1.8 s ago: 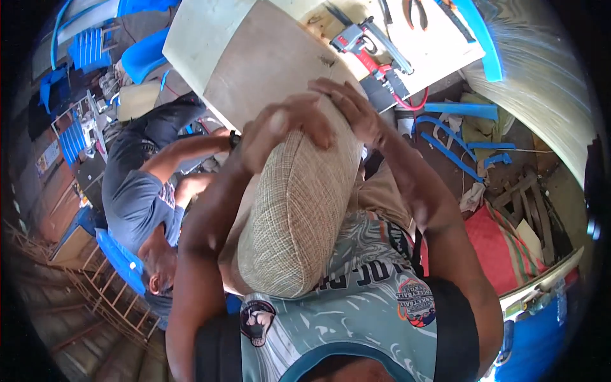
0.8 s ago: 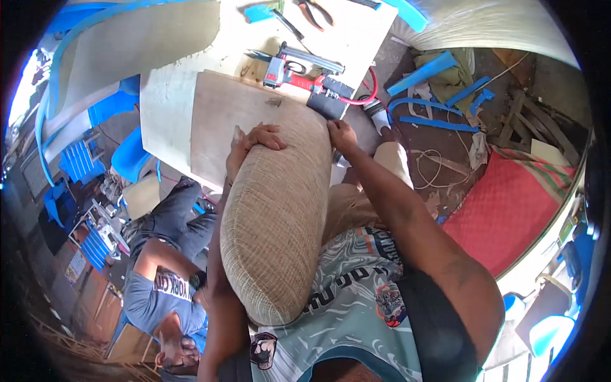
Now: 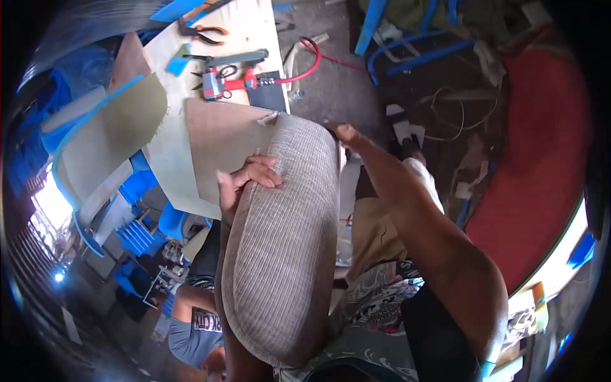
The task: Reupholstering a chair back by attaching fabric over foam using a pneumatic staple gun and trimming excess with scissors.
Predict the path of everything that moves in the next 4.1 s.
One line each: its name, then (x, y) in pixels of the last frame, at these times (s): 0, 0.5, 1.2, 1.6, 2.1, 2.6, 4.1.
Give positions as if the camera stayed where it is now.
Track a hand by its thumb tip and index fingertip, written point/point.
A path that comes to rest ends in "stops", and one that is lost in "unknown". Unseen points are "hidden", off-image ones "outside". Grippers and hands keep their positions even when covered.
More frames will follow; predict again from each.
fabric-covered plywood chair back: (279, 205) (274, 203) (278, 204) (298, 208) (276, 211) (276, 215) (267, 329)
left hand: (217, 173)/(273, 188) (207, 178)/(262, 192) (224, 174)/(270, 190) (164, 269)/(262, 255) (257, 132)/(286, 140) (229, 127)/(282, 122) (262, 335)/(245, 329)
right hand: (326, 122)/(321, 130) (318, 136)/(312, 140) (295, 116)/(300, 116) (304, 106)/(313, 107) (316, 138)/(312, 123) (318, 150)/(303, 141) (282, 316)/(243, 319)

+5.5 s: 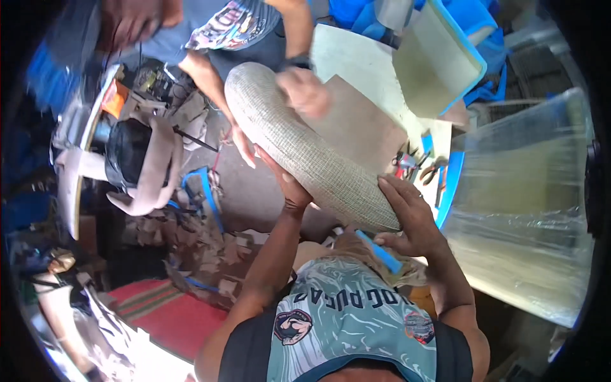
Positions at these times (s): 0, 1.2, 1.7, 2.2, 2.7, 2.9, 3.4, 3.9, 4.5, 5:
fabric-covered plywood chair back: (320, 153) (335, 157) (338, 141) (326, 151) (296, 168) (305, 174) (310, 136) (307, 107) (296, 117) (344, 118)
left hand: (290, 167)/(271, 142) (317, 242)/(289, 231) (326, 209)/(274, 192) (328, 177)/(270, 149) (305, 173)/(286, 153) (303, 173)/(290, 152) (292, 150)/(264, 133) (283, 104)/(272, 97) (290, 271)/(288, 269) (259, 202)/(244, 184)
right hand: (376, 240)/(385, 181) (309, 184)/(298, 170) (358, 179)/(324, 154) (330, 150)/(307, 146) (295, 188)/(269, 122) (272, 174)/(248, 127) (304, 101)/(289, 122) (277, 93)/(255, 62) (320, 141)/(313, 84) (360, 167)/(374, 124)

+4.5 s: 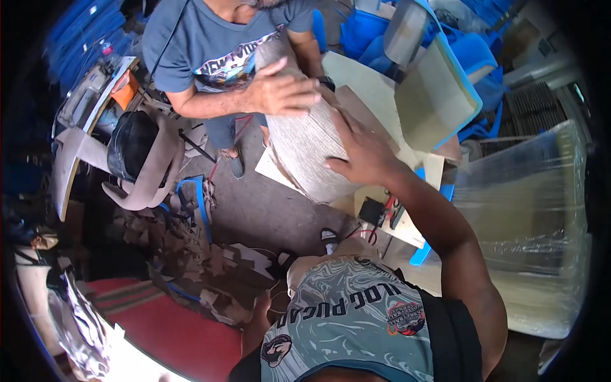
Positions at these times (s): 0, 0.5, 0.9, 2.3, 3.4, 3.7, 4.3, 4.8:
fabric-covered plywood chair back: (310, 134) (353, 139) (376, 140) (388, 146) (362, 145) (359, 143) (354, 145) (346, 149)
left hand: (276, 288)/(274, 286) (261, 211)/(248, 193) (339, 185)/(294, 132) (404, 220)/(383, 196) (359, 164)/(353, 134) (371, 173)/(358, 140) (376, 165)/(365, 137) (376, 161)/(367, 138)
right hand: (327, 159)/(329, 106) (360, 187)/(377, 149) (399, 190)/(407, 168) (386, 174)/(394, 149) (372, 176)/(384, 137) (373, 165)/(362, 148) (351, 177)/(354, 169) (342, 179)/(341, 174)

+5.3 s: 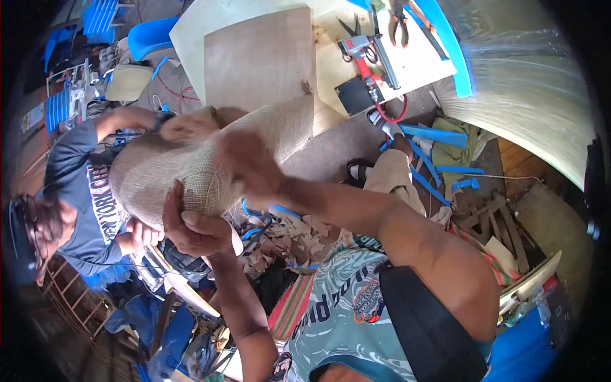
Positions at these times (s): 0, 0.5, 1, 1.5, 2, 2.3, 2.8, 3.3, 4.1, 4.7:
fabric-covered plywood chair back: (224, 143) (206, 167) (203, 151) (199, 161) (188, 161) (182, 160) (183, 163) (182, 161) (182, 191) (149, 230)
left hand: (183, 214)/(171, 191) (203, 210)/(168, 190) (206, 184)/(187, 170) (228, 213)/(212, 195) (232, 228)/(221, 210) (236, 228)/(221, 207) (233, 224)/(218, 209) (222, 208)/(210, 189) (195, 199)/(170, 183) (153, 262)/(134, 225)
right hand: (239, 179)/(232, 144) (260, 148)/(254, 119) (277, 99)/(278, 97) (306, 87)/(303, 95) (202, 162)/(199, 159) (168, 194)/(163, 192) (221, 102)/(222, 112) (210, 139)/(219, 150) (187, 160)/(180, 141) (225, 68)/(222, 83)

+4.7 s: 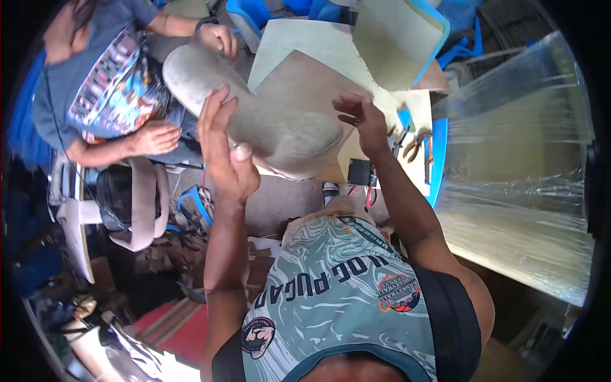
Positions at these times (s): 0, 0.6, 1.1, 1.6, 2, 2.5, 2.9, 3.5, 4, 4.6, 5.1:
fabric-covered plywood chair back: (272, 119) (301, 102) (293, 98) (283, 98) (285, 100) (261, 134) (265, 132) (346, 115) (362, 114) (372, 115) (398, 106)
left hand: (242, 145)/(232, 100) (268, 134)/(260, 125) (258, 112)/(255, 130) (244, 126)/(247, 136) (244, 127)/(245, 134) (191, 199)/(166, 192) (167, 213)/(155, 204) (192, 190)/(207, 181) (280, 162)/(277, 133) (406, 74)/(403, 64) (416, 74)/(408, 71)
right hand: (369, 98)/(344, 99) (364, 155)/(358, 159) (350, 143)/(347, 150) (348, 149)/(347, 154) (345, 145)/(344, 149) (376, 120)/(361, 126) (367, 111)/(363, 110) (440, 35)/(441, 41) (428, 66)/(418, 65) (382, 128)/(378, 129) (415, 146)/(415, 156)

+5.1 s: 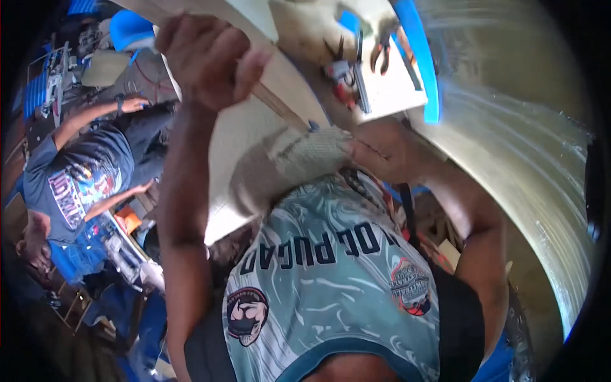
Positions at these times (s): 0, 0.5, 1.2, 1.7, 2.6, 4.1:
fabric-covered plywood chair back: (263, 134) (249, 101) (259, 90) (237, 101) (240, 136) (267, 130)
black scissors: (336, 53) (336, 53) (336, 53) (336, 53) (336, 62) (323, 331)
red and grey pneumatic staple gun: (346, 82) (346, 82) (346, 82) (342, 83) (384, 73) hidden
left hand: (251, 46)/(239, 48) (272, 159)/(267, 108) (277, 141)/(288, 133) (258, 163)/(258, 151) (277, 183)/(272, 168) (330, 162)/(334, 152)
right hand: (341, 152)/(356, 151) (353, 149)/(355, 118) (370, 163)/(368, 148) (339, 92)/(348, 96) (337, 83)/(346, 81) (351, 329)/(364, 301)

